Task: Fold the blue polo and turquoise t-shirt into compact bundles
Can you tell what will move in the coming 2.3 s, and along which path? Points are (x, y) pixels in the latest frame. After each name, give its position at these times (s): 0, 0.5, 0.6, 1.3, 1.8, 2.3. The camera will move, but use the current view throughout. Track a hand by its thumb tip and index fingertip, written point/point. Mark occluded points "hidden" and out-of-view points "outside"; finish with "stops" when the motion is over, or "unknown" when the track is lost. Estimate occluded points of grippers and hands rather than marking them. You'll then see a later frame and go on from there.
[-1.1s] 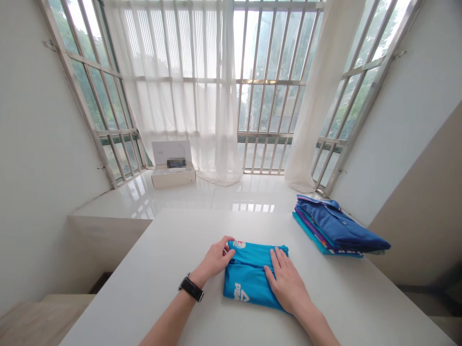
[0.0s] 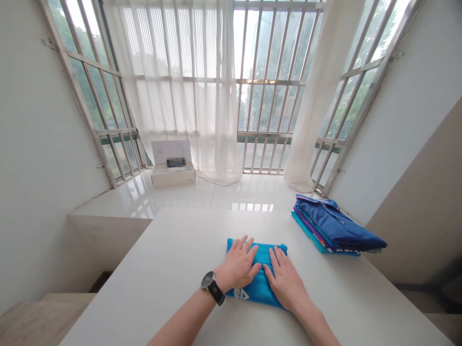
turquoise t-shirt with white logo: (258, 274) (257, 274) (257, 273) (256, 267) (257, 275) (253, 292)
left hand: (257, 263)/(256, 247) (261, 270)/(262, 251) (261, 270)/(261, 251) (258, 261)/(256, 245) (258, 272)/(255, 253) outside/(276, 273)
right hand: (264, 266)/(270, 250) (257, 263)/(258, 247) (260, 264)/(263, 247) (259, 257)/(264, 241) (264, 267)/(269, 250) (274, 280)/(272, 263)

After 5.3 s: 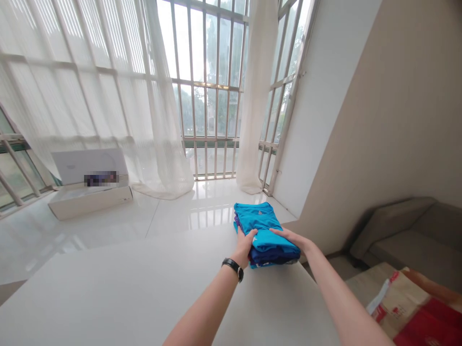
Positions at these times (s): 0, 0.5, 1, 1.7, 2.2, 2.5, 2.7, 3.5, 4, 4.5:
turquoise t-shirt with white logo: (260, 226) (173, 290) outside outside (59, 271) (192, 316) (200, 269) outside stops
blue polo shirt: (273, 254) outside outside outside outside outside outside outside (162, 305) (211, 324)
right hand: (270, 228)/(266, 228) (187, 285)/(203, 261) outside/(102, 309) outside/(41, 326) (106, 88)/(133, 110) (154, 115)/(177, 141) (182, 120)/(191, 142) (84, 310)/(111, 301) unknown

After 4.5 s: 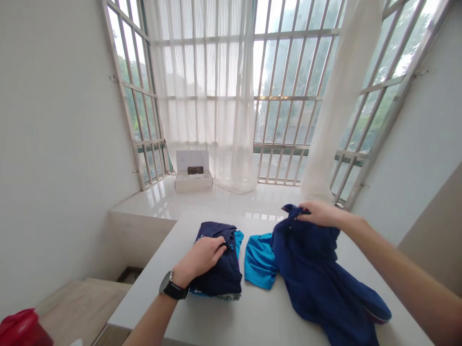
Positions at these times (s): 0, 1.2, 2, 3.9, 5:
blue polo shirt: (321, 274) (328, 293) stops
dark navy shirt with paisley pattern: (217, 263) hidden (303, 252) hidden hidden
turquoise t-shirt with white logo: (239, 240) (239, 240) (219, 259) (324, 245) (301, 277)
dark purple shirt: hidden (244, 264) (244, 264) (244, 264) (230, 245)
left hand: (225, 245)/(223, 252) (232, 260)/(227, 245) (230, 249)/(227, 251) (269, 177)/(285, 170) (235, 214)/(235, 219)

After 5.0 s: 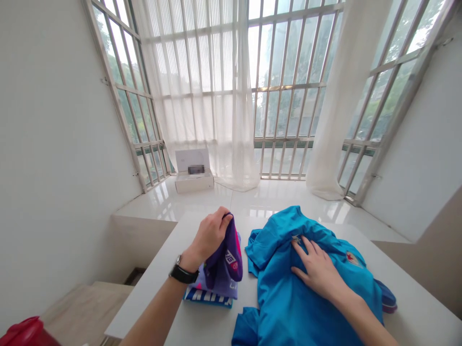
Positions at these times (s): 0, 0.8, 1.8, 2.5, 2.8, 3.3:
turquoise t-shirt with white logo: (307, 284) (316, 340) stops
dark purple shirt: (226, 252) (398, 212) (407, 322) hidden hidden hidden
lavender printed shirt: (219, 282) (219, 260) (320, 234) (382, 331) stops
blue marathon shirt with white lettering: (209, 298) (209, 298) (212, 275) (242, 274) (290, 251) hidden
teal long-sleeve shirt with green logo: hidden hidden hidden (208, 289) (208, 289) (212, 273)
left hand: (231, 217)/(231, 221) (225, 256)/(224, 250) (229, 249)/(229, 243) (257, 235)/(258, 237) (229, 233)/(230, 231) (225, 251)/(223, 252)
right hand: (291, 259)/(290, 238) (365, 201)/(351, 183) (364, 174)/(361, 186) (252, 260)/(240, 225) (311, 181)/(317, 198) unknown

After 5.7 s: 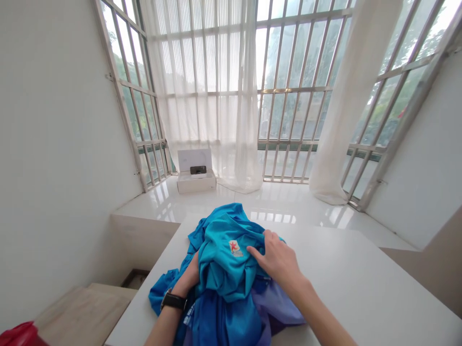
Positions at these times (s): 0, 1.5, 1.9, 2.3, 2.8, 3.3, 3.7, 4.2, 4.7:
turquoise t-shirt with white logo: (177, 269) (224, 222) (236, 219) (236, 217) (236, 217) (227, 215) (227, 217) stops
dark purple shirt: hidden (260, 247) (277, 321) (270, 299) (243, 307) (260, 305) (244, 258) stops
lavender printed shirt: (278, 303) (268, 308) (245, 314) (247, 309) (227, 309) (236, 309) (236, 308) (222, 314) (229, 292)
blue marathon shirt with white lettering: (224, 319) (223, 269) (219, 259) (216, 261) (210, 262) (211, 262) (208, 267) (207, 270) (201, 264)
teal long-sleeve shirt with green logo: (230, 252) (348, 275) stops
right hand: (252, 244)/(261, 239) (255, 254)/(261, 235) (250, 291)/(247, 249) (268, 342)/(260, 274) (241, 324)/(232, 281) (234, 237)/(240, 227) (255, 276)/(258, 245) (214, 332)/(223, 275) (267, 318)/(264, 273)

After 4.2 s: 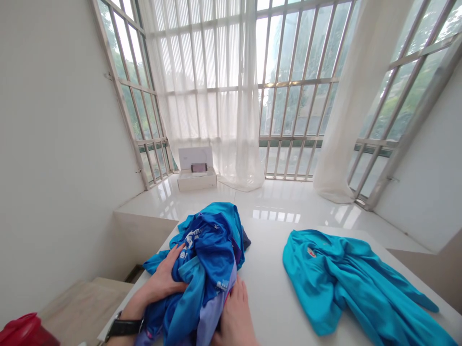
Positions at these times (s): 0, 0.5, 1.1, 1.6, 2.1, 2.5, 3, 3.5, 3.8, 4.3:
lavender printed shirt: (215, 313) (220, 296) stops
blue marathon shirt with white lettering: (201, 269) (194, 262) stops
teal long-sleeve shirt with green logo: (350, 282) (350, 282) (335, 291) (318, 283) (302, 274) (311, 277) (318, 271) (310, 270) (311, 267) (315, 268)
left hand: (186, 283)/(185, 245) (179, 276)/(178, 251) (306, 275)/(299, 251) (297, 270)/(287, 250) (284, 263)/(276, 249) (293, 262)/(298, 251) (290, 263)/(281, 255) (293, 260)/(292, 252) (287, 241)/(284, 236) (281, 235)/(282, 236)
right hand: (206, 332)/(218, 275) (259, 321)/(259, 274) (314, 295)/(307, 270) (323, 257)/(323, 240) unknown

